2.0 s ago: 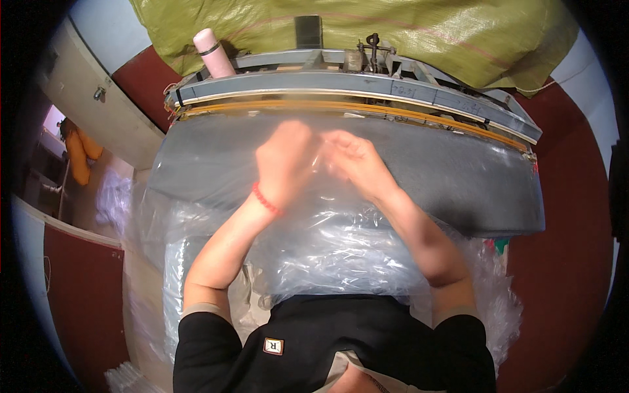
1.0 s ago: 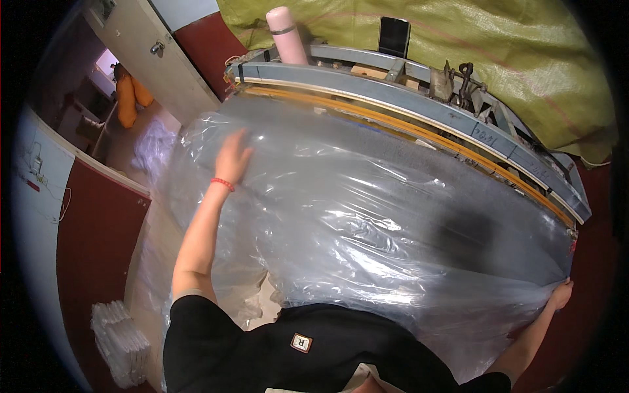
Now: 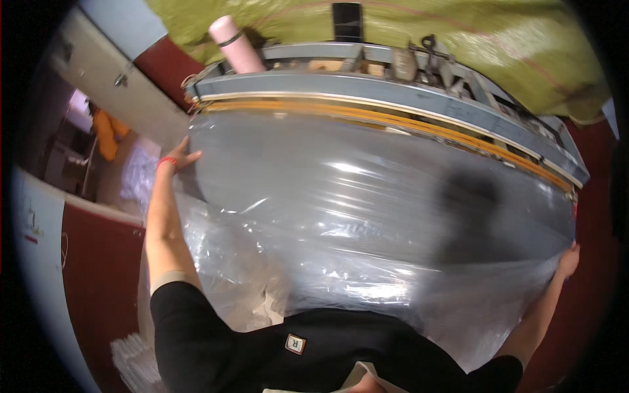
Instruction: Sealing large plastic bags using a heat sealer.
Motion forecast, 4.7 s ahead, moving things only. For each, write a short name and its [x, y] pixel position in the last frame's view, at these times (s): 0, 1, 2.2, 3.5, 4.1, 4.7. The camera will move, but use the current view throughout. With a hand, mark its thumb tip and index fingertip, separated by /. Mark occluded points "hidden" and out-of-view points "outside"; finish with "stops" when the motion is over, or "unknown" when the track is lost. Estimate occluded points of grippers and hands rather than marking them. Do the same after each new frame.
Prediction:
large clear plastic bag film: [359, 216] [449, 241] [358, 229] [411, 226] [412, 216] [366, 213]
left hand: [200, 154]/[186, 137] [530, 288]/[526, 286] [211, 169]/[203, 158] [263, 106]/[265, 110] [239, 105]/[239, 111] [219, 135]/[218, 132]
right hand: [574, 241]/[574, 244] [573, 230]/[569, 232] [574, 231]/[571, 233] [586, 235]/[585, 229] [564, 178]/[563, 182] [478, 124]/[489, 112]

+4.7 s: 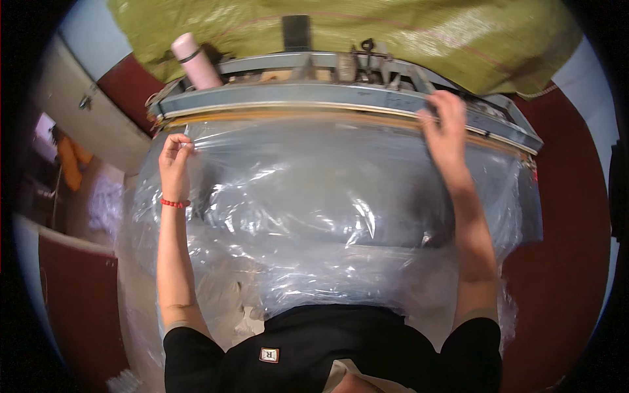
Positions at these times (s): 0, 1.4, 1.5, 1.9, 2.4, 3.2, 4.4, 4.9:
large clear plastic bag film: [329, 206] [349, 241] [348, 240] [349, 236] [347, 236] [354, 222] [359, 211] [348, 253]
left hand: [189, 145]/[188, 142] [235, 183]/[233, 173] [241, 184]/[238, 175] [245, 163]/[243, 162] [247, 174]/[244, 169] [250, 141]/[248, 142] [221, 130]/[230, 135] [323, 176]/[306, 179]
right hand: [423, 112]/[433, 101] [523, 204]/[525, 210] [523, 203]/[526, 210] [524, 203]/[525, 210] [525, 203]/[526, 210] [531, 201]/[530, 206] [514, 175]/[515, 177] [495, 184]/[506, 170]

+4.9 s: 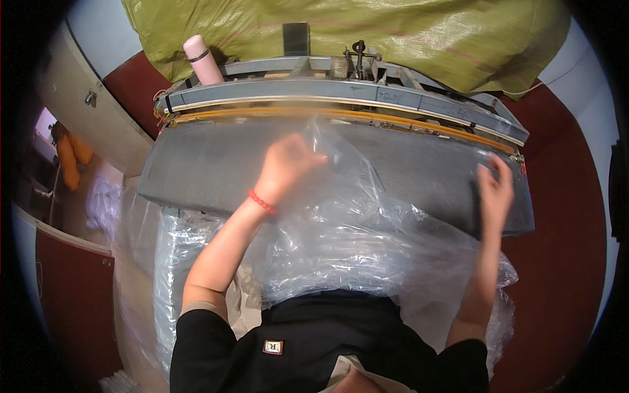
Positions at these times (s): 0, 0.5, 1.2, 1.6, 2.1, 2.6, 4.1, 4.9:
large clear plastic bag film: [344, 231] [339, 224] [301, 206] [288, 201] [258, 230] [201, 251] [249, 204] [366, 228]
left hand: [321, 159]/[306, 161] [269, 254]/[276, 254] [198, 154]/[178, 139] [177, 143]/[169, 139] [174, 239]/[173, 234] [114, 299]/[115, 300] [148, 328]/[143, 315] [383, 148]/[380, 142]
right hand: [483, 170]/[493, 157] [402, 117]/[396, 117] [528, 197]/[531, 201] [529, 195]/[534, 198] [533, 184]/[537, 187] [496, 126]/[500, 126] [380, 122]/[361, 115] [438, 223]/[431, 212]

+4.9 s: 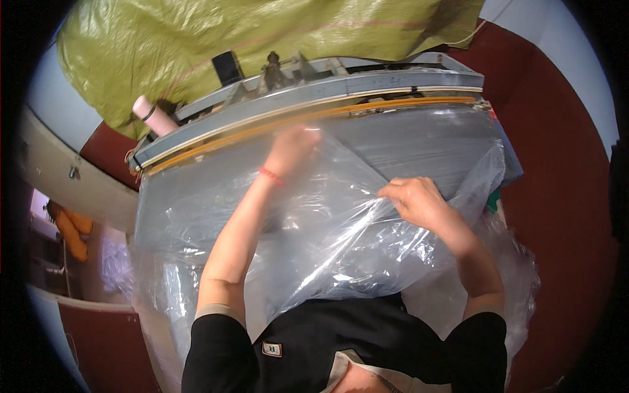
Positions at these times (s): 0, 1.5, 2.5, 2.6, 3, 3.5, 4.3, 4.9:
large clear plastic bag film: [324, 226] [376, 207] [287, 213] [291, 215] [299, 215] [320, 197] [317, 194] [260, 210]
left hand: [321, 145]/[317, 141] [219, 235]/[224, 236] [170, 205]/[164, 202] [194, 186]/[192, 181] [217, 166]/[210, 160] [161, 158]/[166, 157] [165, 164]/[168, 164] [144, 192]/[141, 193]
right hand: [396, 201]/[383, 193] [495, 144]/[502, 147] [508, 141]/[511, 146] [510, 141]/[513, 145] [534, 149]/[530, 150] [498, 109]/[497, 110] [479, 98]/[482, 101] [316, 126]/[320, 120]

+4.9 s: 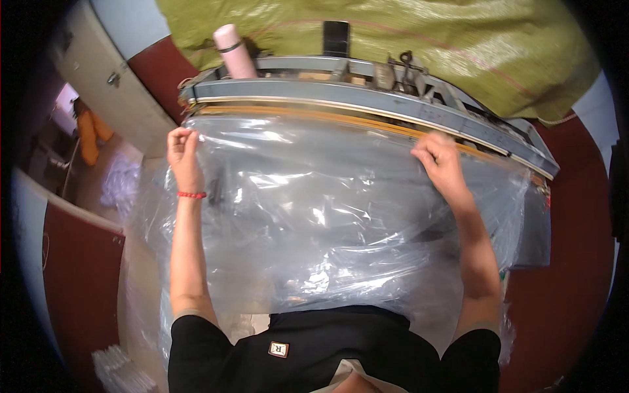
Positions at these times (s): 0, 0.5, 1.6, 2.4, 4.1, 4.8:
large clear plastic bag film: [334, 211] [346, 239] [354, 235] [356, 231] [396, 250] [395, 232]
left hand: [194, 134]/[189, 134] [265, 216]/[257, 182] [252, 153]/[249, 136] [253, 139]/[245, 131] [318, 294]/[322, 281] [266, 129]/[265, 89]
right hand: [421, 149]/[426, 145] [525, 224]/[524, 228] [528, 233]/[527, 239] [531, 232]/[530, 235] [539, 240]/[541, 242] [522, 163]/[509, 160]

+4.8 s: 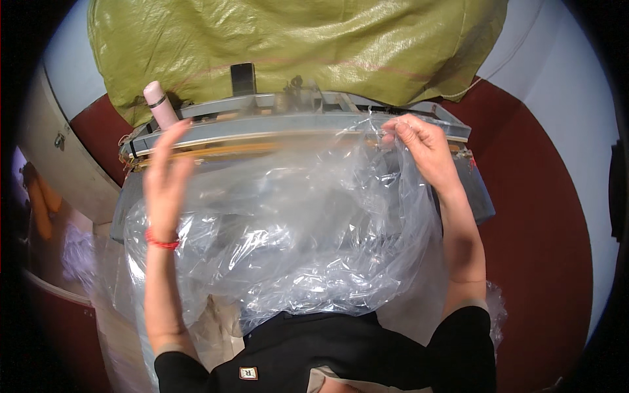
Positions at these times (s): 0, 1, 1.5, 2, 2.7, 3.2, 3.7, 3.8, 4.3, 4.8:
large clear plastic bag film: [305, 221] [303, 239] [311, 276] [294, 235] [350, 228] [357, 234] [305, 261] [300, 259] [275, 245] [274, 238]
left hand: [182, 162]/[177, 131] [280, 250]/[290, 249] [172, 319]/[174, 316] [124, 193]/[118, 190] [204, 156]/[208, 155] [420, 305]/[425, 298] [120, 243]/[131, 227] [133, 281]/[134, 264] [72, 169]/[70, 162] [171, 212]/[165, 196]
right hand: [400, 126]/[389, 130] [435, 148]/[429, 144] [535, 250]/[537, 253] [475, 181]/[476, 185] [478, 182]/[479, 187] [476, 182]/[478, 186] [478, 183]/[479, 186] stops

